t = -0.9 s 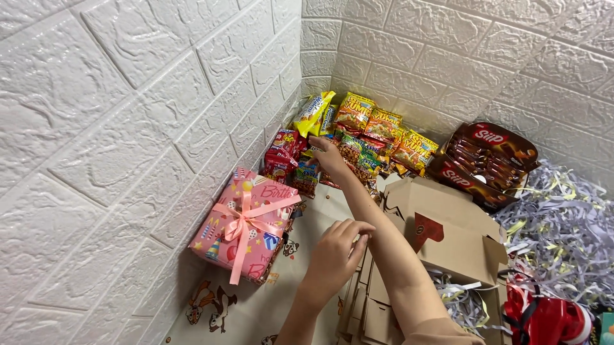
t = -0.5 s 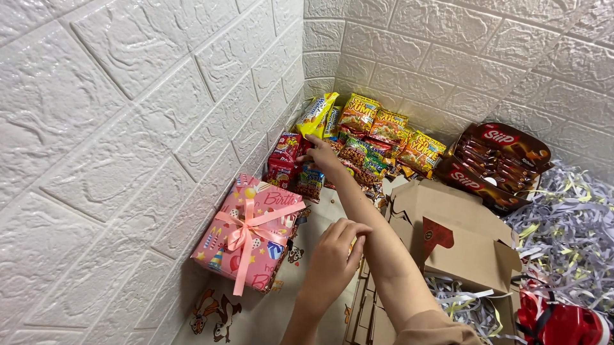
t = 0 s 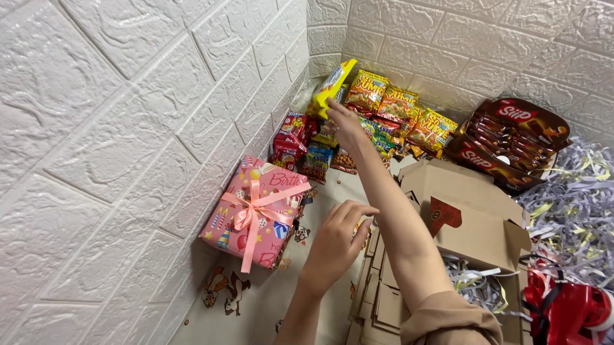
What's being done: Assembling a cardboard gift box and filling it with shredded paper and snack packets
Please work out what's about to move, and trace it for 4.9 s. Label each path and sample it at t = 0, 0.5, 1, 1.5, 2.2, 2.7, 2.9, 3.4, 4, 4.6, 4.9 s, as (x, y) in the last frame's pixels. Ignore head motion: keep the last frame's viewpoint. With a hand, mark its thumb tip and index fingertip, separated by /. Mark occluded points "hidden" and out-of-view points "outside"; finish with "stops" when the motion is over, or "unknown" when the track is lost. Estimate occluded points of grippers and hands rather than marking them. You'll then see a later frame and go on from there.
yellow Walens Choco Soes packet: (332, 88) (409, 180) outside (546, 326) (458, 310) (463, 311) (460, 303) stops
yellow-orange So Yumie packet: (432, 131) (432, 131) (432, 131) (432, 131) (432, 131) (432, 131) (432, 131) (432, 131) (432, 131) (427, 138) (444, 135)
left hand: (369, 219)/(378, 210) (382, 225)/(377, 203) (466, 336)/(461, 293) (441, 319)/(423, 285) outside/(427, 285) (432, 310)/(426, 284) (444, 279)/(448, 268) (462, 262)/(473, 253) (445, 243)/(454, 234) (456, 252)/(467, 245) (446, 252)/(455, 241)
right hand: (328, 109)/(328, 97) (447, 178)/(429, 173) outside outside/(581, 322) (454, 324)/(455, 299) (477, 310)/(471, 287) (510, 262)/(503, 251) (446, 159)/(442, 151) (419, 155)/(421, 146) (418, 145)/(420, 142) (441, 140)/(438, 139)

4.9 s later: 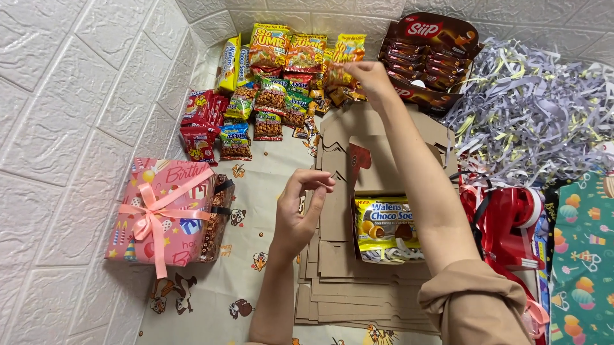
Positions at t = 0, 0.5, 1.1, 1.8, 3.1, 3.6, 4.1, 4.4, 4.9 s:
yellow-orange So Yumie packet: (345, 59) (422, 171) (388, 232) (378, 237) (381, 230) stops
small blue Asyik peanut packet: (235, 141) (235, 141) (235, 141) (235, 141) (235, 141) (235, 141) (230, 159) (293, 134) (446, 228)
left hand: (325, 189)/(328, 176) (339, 201)/(342, 188) (350, 202)/(359, 192) (378, 222)/(387, 212) (341, 241)/(356, 230) (343, 224)/(354, 213) (350, 226)/(361, 215) (348, 226)/(357, 214) (395, 242)/(398, 227)
right hand: (344, 66)/(345, 66) (437, 199)/(463, 158) (403, 242)/(411, 208) (380, 249)/(376, 222) (247, 164)/(238, 152) (235, 162)/(226, 148) (236, 157)/(230, 150) (295, 136)/(303, 130) (452, 227)/(452, 207)

